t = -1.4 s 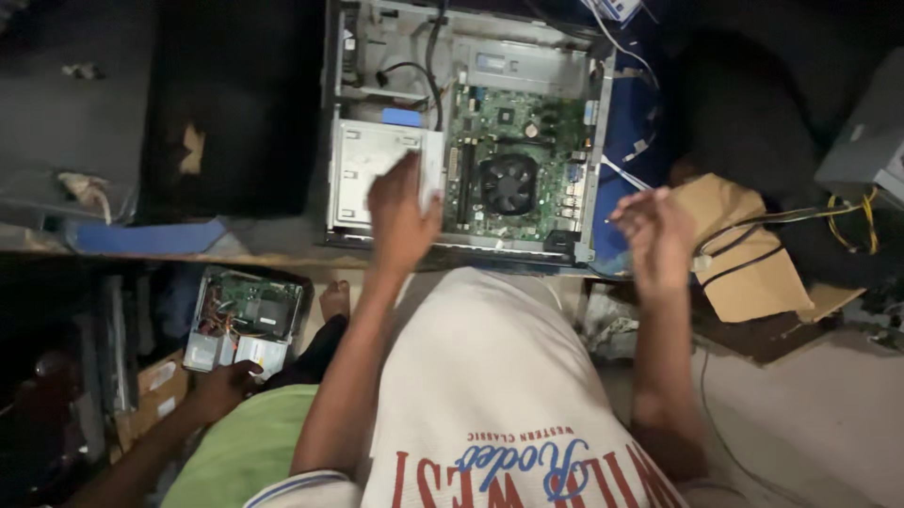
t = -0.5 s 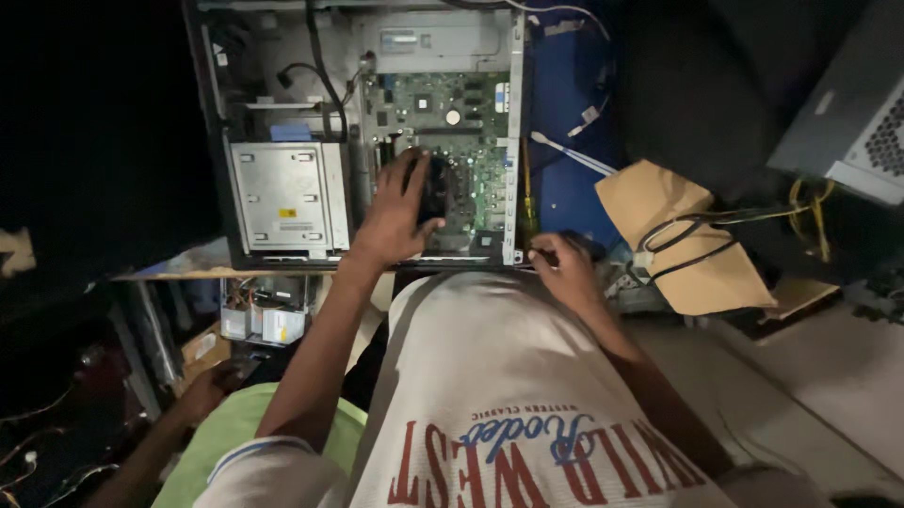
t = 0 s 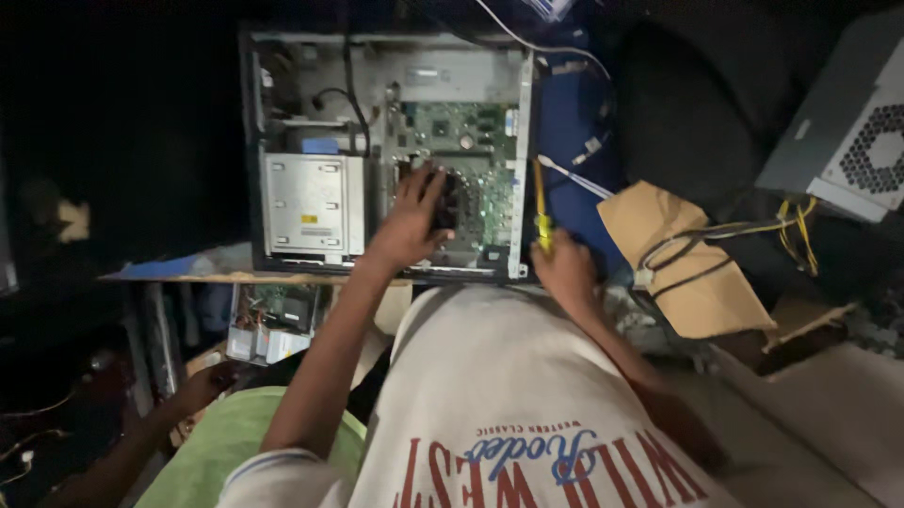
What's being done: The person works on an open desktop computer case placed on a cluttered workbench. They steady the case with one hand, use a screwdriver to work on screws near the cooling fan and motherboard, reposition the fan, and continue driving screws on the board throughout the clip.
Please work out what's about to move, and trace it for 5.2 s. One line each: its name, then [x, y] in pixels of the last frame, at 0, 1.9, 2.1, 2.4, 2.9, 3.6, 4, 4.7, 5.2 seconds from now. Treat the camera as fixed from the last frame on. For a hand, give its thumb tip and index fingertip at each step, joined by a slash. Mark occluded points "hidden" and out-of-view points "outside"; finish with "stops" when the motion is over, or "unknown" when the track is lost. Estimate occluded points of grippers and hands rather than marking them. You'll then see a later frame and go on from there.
yellow screwdriver: [542, 214] [634, 176] [649, 200] [624, 212] [560, 214] [536, 249] [498, 259] [434, 263] [426, 268]
right hand: [535, 244]/[551, 241] [841, 119]/[731, 159] [857, 136]/[743, 183] [814, 152]/[708, 198] [707, 166]/[638, 209] [666, 246]/[610, 258] [608, 271]/[572, 270] [496, 295]/[506, 270] [507, 322]/[490, 288]

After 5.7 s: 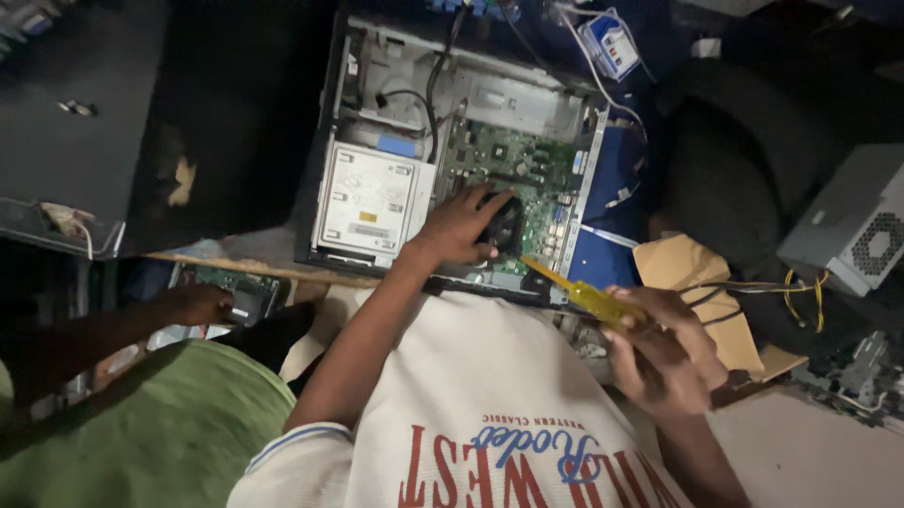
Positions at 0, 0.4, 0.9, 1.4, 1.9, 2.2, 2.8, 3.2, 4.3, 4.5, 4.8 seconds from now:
yellow screwdriver: [576, 289] [581, 285] [581, 289] [575, 297] [576, 301] [598, 285] [577, 194] [567, 191] [513, 167] [525, 168] [540, 155]
left hand: [492, 255]/[510, 191] [491, 254]/[511, 188] [493, 253]/[512, 187] [493, 250]/[512, 186] [487, 265]/[507, 215] [481, 266]/[490, 236] [494, 273]/[497, 243] [492, 278]/[498, 253] [489, 266]/[495, 244] [502, 236]/[496, 220] [522, 178]/[527, 143]
right hand: [612, 321]/[625, 314] [618, 317]/[639, 302] [616, 313]/[643, 312] [582, 313]/[632, 328] [584, 320]/[638, 334] [616, 305]/[695, 318] [608, 206]/[686, 196] [598, 205]/[673, 194] [544, 172]/[561, 147] [527, 169]/[565, 157] [518, 156]/[555, 132]

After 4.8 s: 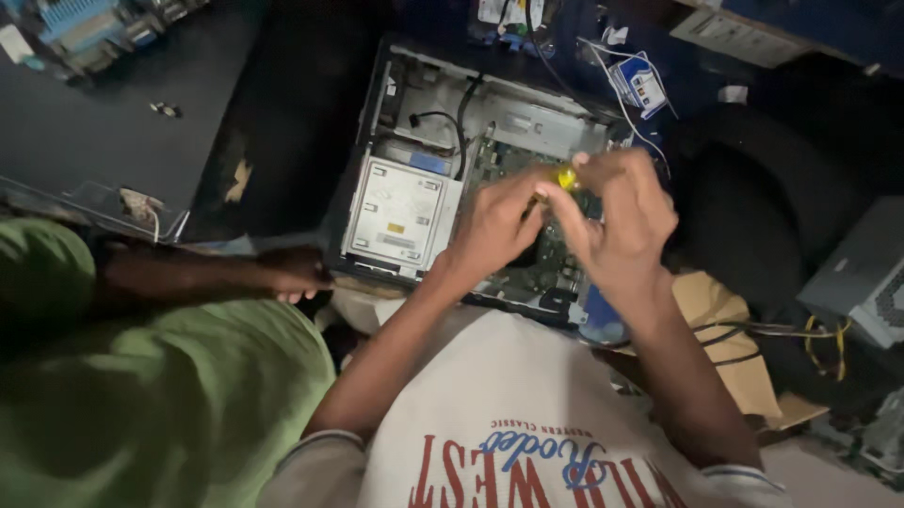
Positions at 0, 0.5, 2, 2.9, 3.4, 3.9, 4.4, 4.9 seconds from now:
yellow screwdriver: [562, 181] [556, 187] hidden [530, 177] [541, 221] [508, 251] stops
left hand: [544, 201]/[551, 169] [556, 203]/[565, 185] [517, 206]/[533, 193] [520, 203]/[527, 185] [515, 239]/[530, 203] [492, 267]/[508, 236] stops
right hand: [541, 180]/[577, 160] [597, 203]/[587, 162] [557, 228]/[544, 173] [515, 192]/[554, 171] [520, 237]/[554, 205] [499, 264]/[518, 237] [498, 268]/[516, 243] [496, 268]/[516, 244]

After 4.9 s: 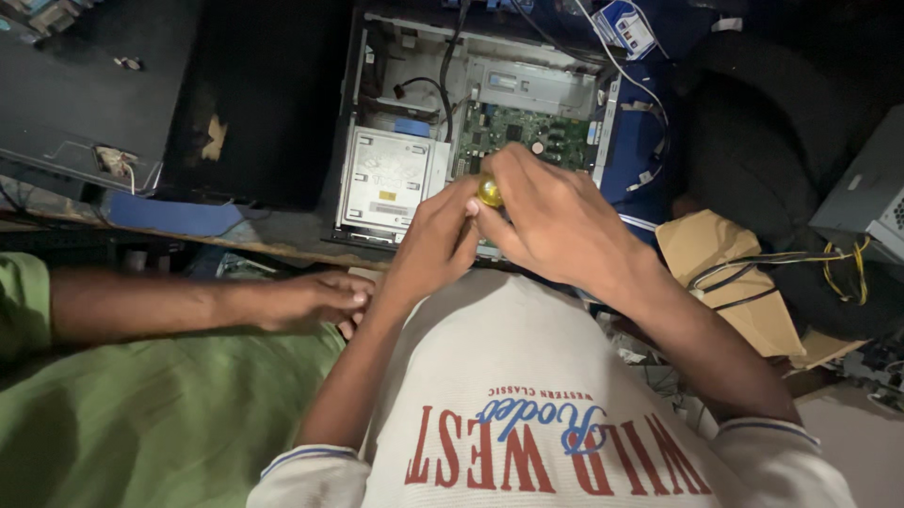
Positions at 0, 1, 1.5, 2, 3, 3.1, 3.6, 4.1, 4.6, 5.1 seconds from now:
yellow screwdriver: [489, 192] [528, 204] [521, 204] [534, 199] [511, 271] [504, 274] [517, 305] [521, 301] [506, 296] [546, 220]
left hand: [476, 214]/[489, 180] [466, 222]/[466, 214] [465, 232]/[461, 230] [470, 237]/[475, 213] [492, 278]/[502, 263] [482, 280]/[496, 276] [529, 310]/[532, 304] [534, 311]/[537, 297] [517, 306]/[520, 298] [499, 215]/[516, 220]
right hand: [479, 206]/[497, 179] [540, 216]/[539, 183] [532, 215]/[531, 180] [550, 205]/[553, 170] [593, 255]/[590, 251] [581, 245]/[582, 236] [547, 219]/[528, 146] [546, 236]/[539, 162] [533, 239]/[526, 168] [656, 200]/[620, 187]

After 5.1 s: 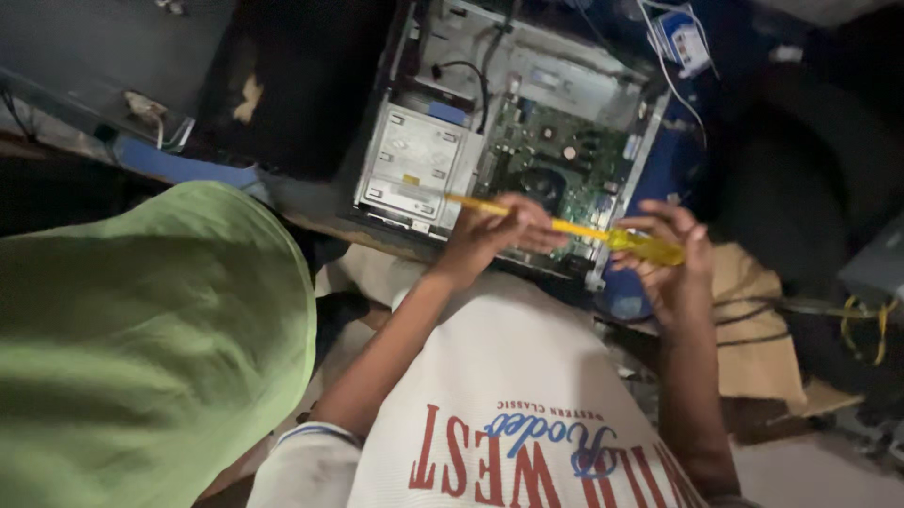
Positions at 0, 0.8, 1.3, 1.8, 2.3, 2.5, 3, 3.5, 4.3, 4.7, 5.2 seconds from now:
yellow screwdriver: [572, 229] [736, 271] [662, 300] [666, 299] [668, 294] [639, 275] [637, 262] [638, 247] [631, 243] [627, 248] [642, 248]
black CPU cooling fan: [538, 193] [538, 193] [523, 206] [531, 201] [536, 201] [535, 198] [540, 199] [550, 192] stops
left hand: [526, 217]/[542, 224] [565, 252]/[579, 201] [531, 231]/[564, 173] [537, 228]/[566, 173] [541, 225]/[569, 172] [539, 228]/[568, 173] [539, 217]/[574, 170] [629, 258]/[642, 237] [597, 242]/[633, 231] [604, 251]/[632, 240] [605, 253]/[632, 241]
right hand: [689, 224]/[652, 205] [806, 307]/[857, 309] [691, 325]/[737, 321] [689, 323]/[746, 319] [682, 315]/[738, 304] [666, 312]/[694, 272] [642, 273]/[670, 256] [663, 263]/[688, 239] [662, 287]/[697, 254] [659, 270]/[713, 295] [721, 305]/[714, 251]

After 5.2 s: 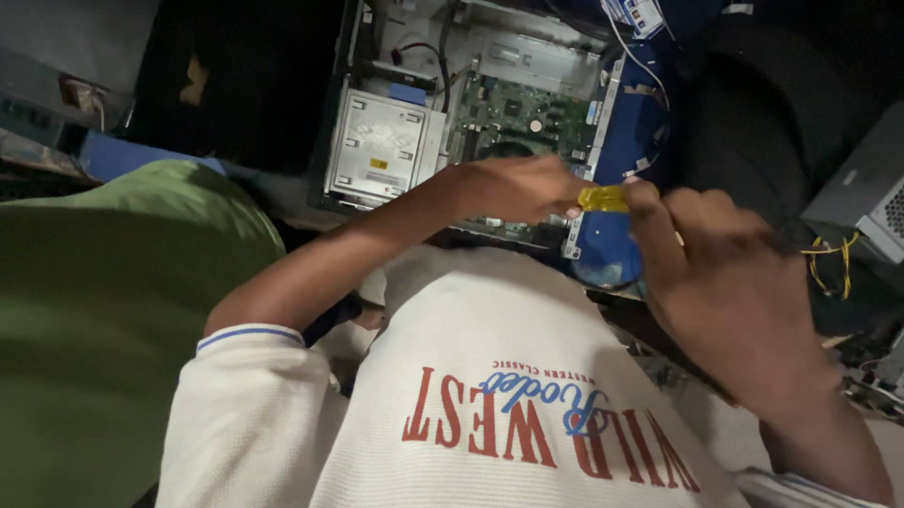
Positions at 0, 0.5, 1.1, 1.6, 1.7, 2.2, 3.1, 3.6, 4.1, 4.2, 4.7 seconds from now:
yellow screwdriver: [590, 199] [585, 202] [585, 209] [653, 204] [684, 198] [660, 164] [618, 144] [608, 120] [596, 129] [599, 122] [601, 145]
black CPU cooling fan: [507, 154] [507, 154] [507, 154] [509, 168] [511, 169] [515, 169] [513, 172] [517, 185] [517, 185] [517, 185] hidden
left hand: [565, 213]/[590, 201] [567, 220]/[581, 212] [559, 219]/[583, 219] [514, 189]/[524, 140] [517, 192]/[521, 139] [521, 206]/[525, 139] [521, 206]/[522, 134] [588, 145]/[599, 122] [580, 142]/[585, 134] [575, 140]/[588, 131] [564, 157]/[597, 137]
right hand: [654, 237]/[640, 183] [630, 219]/[645, 182] [582, 237]/[628, 210] [716, 212]/[744, 191] [768, 205]/[801, 179] [722, 171]/[763, 151] [652, 137]/[689, 121] [620, 105]/[671, 91] [600, 115]/[658, 108] [595, 113]/[661, 104] [640, 169]/[639, 125]

